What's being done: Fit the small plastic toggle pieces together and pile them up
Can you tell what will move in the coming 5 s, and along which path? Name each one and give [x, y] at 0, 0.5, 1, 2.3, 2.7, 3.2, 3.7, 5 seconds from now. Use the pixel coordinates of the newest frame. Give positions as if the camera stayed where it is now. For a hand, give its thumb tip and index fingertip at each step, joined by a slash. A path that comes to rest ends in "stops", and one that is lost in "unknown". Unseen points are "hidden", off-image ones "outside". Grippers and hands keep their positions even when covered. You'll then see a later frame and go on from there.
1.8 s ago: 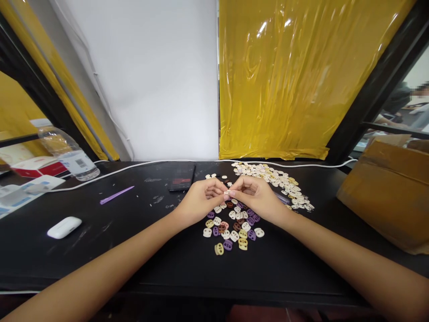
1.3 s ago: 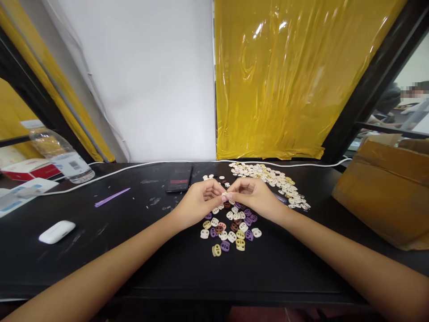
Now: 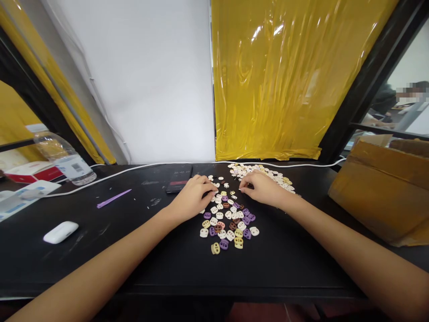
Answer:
left hand: [215, 192]/[220, 193] [213, 196]/[218, 197] [214, 196]/[219, 197] [220, 188]/[221, 182] [223, 194]/[222, 186] [225, 193]/[221, 188] [225, 193]/[221, 189] [210, 193]/[220, 186]
right hand: [244, 188]/[241, 193] [241, 180]/[239, 183] [236, 189]/[234, 191] [231, 190]/[228, 190] [226, 190]/[228, 191] [225, 190]/[228, 192] [226, 191]/[230, 191] [248, 189]/[243, 189]

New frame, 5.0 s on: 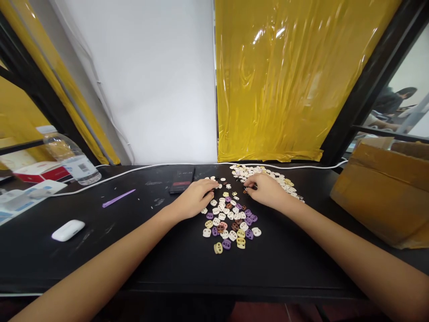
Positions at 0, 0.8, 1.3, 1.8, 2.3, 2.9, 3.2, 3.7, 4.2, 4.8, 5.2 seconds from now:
left hand: [213, 193]/[223, 187] [216, 194]/[221, 195] [215, 195]/[222, 196] [229, 198]/[227, 193] [228, 199]/[226, 192] [225, 201]/[229, 202] [222, 204]/[230, 204] [226, 208]/[232, 208] [224, 202]/[227, 193] [228, 199]/[228, 190] [229, 199]/[229, 192]
right hand: [250, 189]/[245, 190] [247, 191]/[247, 191] [236, 191]/[235, 193] [230, 194]/[229, 195] [230, 193]/[230, 196] [229, 200]/[229, 202] [235, 193]/[234, 193] [235, 194]/[234, 195] [231, 196]/[230, 198] stops

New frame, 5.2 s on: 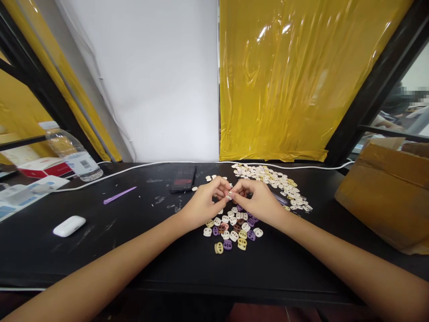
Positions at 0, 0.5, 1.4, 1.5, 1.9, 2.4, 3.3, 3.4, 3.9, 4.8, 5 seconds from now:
white plastic toggle piece: [229, 197] [228, 197] [243, 175] [243, 174] hidden hidden hidden hidden hidden hidden hidden
left hand: [230, 199]/[231, 192] [231, 198]/[230, 195] [218, 192]/[224, 191] [210, 186]/[218, 182] [210, 186]/[219, 186] [213, 190]/[221, 188] [215, 190]/[223, 190] [215, 190]/[223, 191] [217, 192]/[223, 194] [222, 185]/[227, 187] [225, 185]/[226, 186]
right hand: [232, 195]/[232, 198] [231, 197]/[233, 202] [243, 175]/[241, 180] [245, 175]/[242, 179] [243, 181]/[239, 181] [239, 186]/[232, 185] [235, 189]/[230, 190] [236, 188]/[233, 192] [238, 193]/[234, 193] [237, 192]/[236, 196] [235, 188]/[233, 190]

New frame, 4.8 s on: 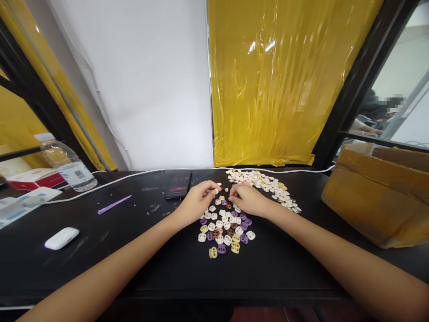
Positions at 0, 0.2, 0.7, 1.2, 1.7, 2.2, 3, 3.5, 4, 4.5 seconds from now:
left hand: [216, 191]/[221, 193] [219, 191]/[220, 192] [223, 198]/[224, 197] [222, 200]/[224, 196] [220, 199]/[222, 194] [221, 198]/[223, 196] [221, 200]/[222, 197] [224, 210]/[224, 209] [224, 210]/[225, 209] [218, 201]/[220, 201]
right hand: [231, 198]/[231, 202] [229, 194]/[227, 196] [225, 193]/[224, 190] [223, 195]/[223, 193] [222, 202]/[224, 197] [222, 203]/[226, 200] [221, 201]/[225, 200] [223, 214]/[224, 215] [222, 213]/[223, 216] [222, 214]/[219, 215]

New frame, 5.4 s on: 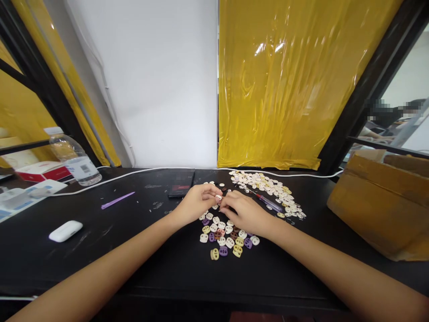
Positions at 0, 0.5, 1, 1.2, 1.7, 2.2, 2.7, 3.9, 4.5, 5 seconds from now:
white plastic toggle piece: [219, 197] [220, 199] [219, 199] [220, 198] [220, 198] [222, 201] [224, 204] [222, 200] stops
right hand: [223, 209]/[222, 213] [231, 198]/[234, 201] [227, 197]/[226, 199] [226, 196]/[225, 198] [225, 201]/[224, 199] [225, 205]/[224, 202] [224, 207]/[227, 205] [226, 205]/[228, 201] stops

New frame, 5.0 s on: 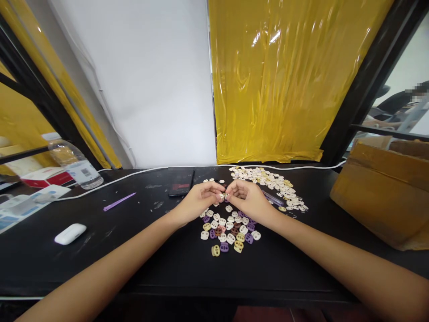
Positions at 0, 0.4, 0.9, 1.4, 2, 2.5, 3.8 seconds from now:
white plastic toggle piece: [221, 196] [221, 197] [222, 197] [223, 199] [246, 171] hidden hidden
left hand: [223, 198]/[226, 192] [224, 199]/[223, 194] [225, 201]/[223, 194] [227, 201]/[224, 196] [222, 207]/[226, 206] [214, 198]/[222, 193] [188, 183]/[201, 180]
right hand: [226, 198]/[227, 196] [226, 198]/[225, 195] [226, 199]/[222, 199] [224, 200]/[224, 200] [244, 171]/[244, 177] [240, 200]/[237, 202] [252, 171]/[248, 169]

